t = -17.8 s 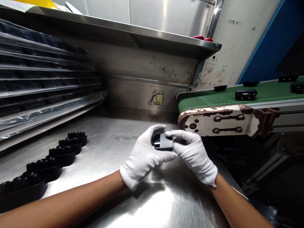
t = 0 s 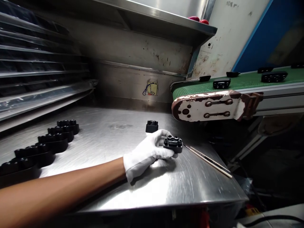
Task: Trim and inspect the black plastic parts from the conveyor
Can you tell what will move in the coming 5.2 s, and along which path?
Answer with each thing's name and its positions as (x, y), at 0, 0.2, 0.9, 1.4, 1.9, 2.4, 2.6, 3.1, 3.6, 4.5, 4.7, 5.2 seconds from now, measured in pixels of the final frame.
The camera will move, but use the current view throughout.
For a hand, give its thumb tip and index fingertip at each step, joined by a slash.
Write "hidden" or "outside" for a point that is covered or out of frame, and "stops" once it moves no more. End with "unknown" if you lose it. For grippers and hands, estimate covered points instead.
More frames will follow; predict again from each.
black plastic connector housing: (173, 144) (172, 145) (174, 154) (175, 151) (173, 150) (172, 155) (173, 159) (174, 159) (174, 152) (175, 153) (175, 152) (172, 152)
left hand: (177, 156)/(173, 142) (179, 157)/(173, 143) (184, 169)/(179, 150) (178, 172)/(180, 138) (181, 161)/(179, 139) (183, 173)/(182, 157) (186, 171)/(184, 157) (183, 169)/(187, 159) (185, 171)/(182, 142) (181, 173)/(182, 145) (183, 171)/(182, 144) (182, 168)/(179, 147)

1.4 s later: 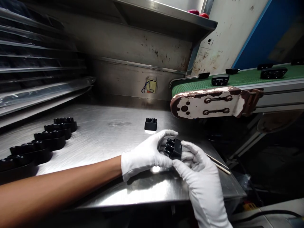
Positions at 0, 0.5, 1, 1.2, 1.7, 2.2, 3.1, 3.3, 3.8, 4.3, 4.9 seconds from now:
black plastic connector housing: (173, 148) (171, 147) (170, 152) (171, 156) (172, 155) (172, 149) (173, 149) (173, 149) (170, 149) (170, 149) (168, 153)
left hand: (176, 168)/(178, 135) (179, 158)/(177, 136) (180, 169)/(180, 153) (184, 167)/(182, 154) (181, 166)/(185, 156) (183, 167)/(180, 139) (179, 170)/(180, 142) (180, 167)/(180, 141) (180, 165)/(177, 144) (182, 166)/(180, 150) (176, 176)/(179, 151)
right hand: (175, 158)/(183, 144) (172, 157)/(179, 141) (182, 157)/(182, 149) (184, 154)/(182, 153) (183, 154)/(183, 156) (178, 157)/(184, 157) (179, 156)/(184, 144) (178, 156)/(183, 145) (178, 156)/(179, 150) (178, 159)/(178, 154) (180, 161)/(182, 154)

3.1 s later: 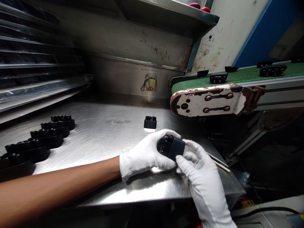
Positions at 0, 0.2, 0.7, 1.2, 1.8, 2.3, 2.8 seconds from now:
black plastic connector housing: (172, 148) (172, 147) (169, 147) (169, 147) (167, 151) (166, 156) (166, 151)
left hand: (178, 168)/(179, 140) (180, 166)/(179, 139) (180, 163)/(176, 142) (181, 164)/(179, 148) (175, 174)/(178, 149) (165, 178)/(168, 144) (156, 161)/(169, 142)
right hand: (178, 154)/(184, 142) (178, 154)/(183, 143) (177, 155)/(179, 148) (177, 157)/(178, 152) (180, 159)/(181, 152) (176, 159)/(173, 160) (172, 186)/(160, 168)

